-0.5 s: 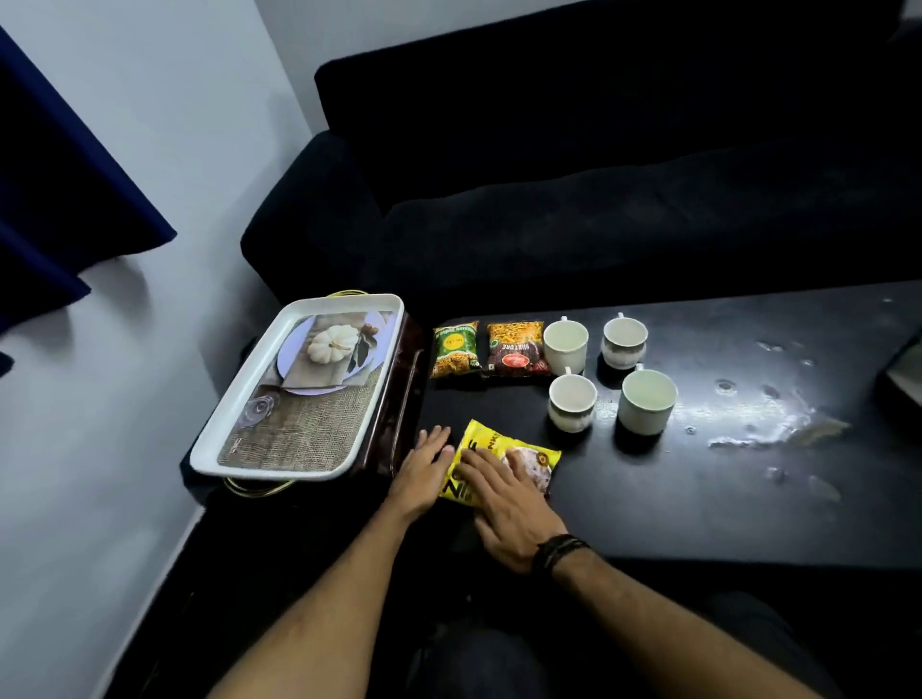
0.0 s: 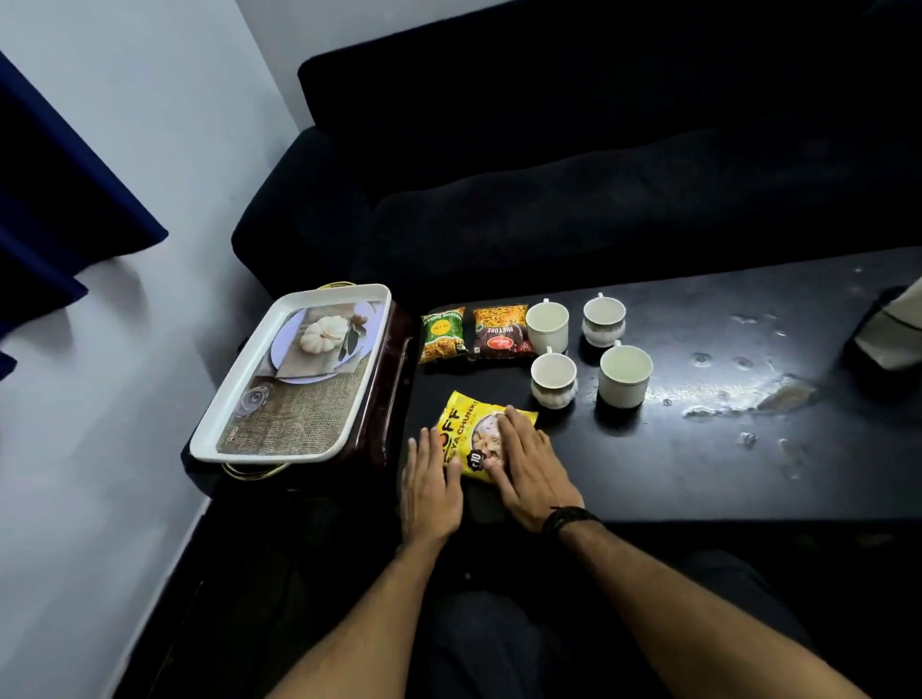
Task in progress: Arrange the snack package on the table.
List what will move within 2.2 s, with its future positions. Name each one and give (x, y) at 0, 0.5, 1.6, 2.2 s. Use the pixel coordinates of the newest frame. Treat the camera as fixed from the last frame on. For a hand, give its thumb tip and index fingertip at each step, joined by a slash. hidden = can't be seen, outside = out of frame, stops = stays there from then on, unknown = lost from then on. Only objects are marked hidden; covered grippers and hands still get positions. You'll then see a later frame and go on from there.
yellow Zoff soya chunks packet: (480, 437) (467, 424) (474, 408) (473, 409)
left hand: (454, 455)/(429, 424) (486, 446)/(459, 414) (469, 421)/(461, 388) (484, 444)/(453, 405)
right hand: (489, 457)/(501, 416) (502, 457)/(495, 431) (496, 450)/(503, 406) (505, 455)/(518, 409)

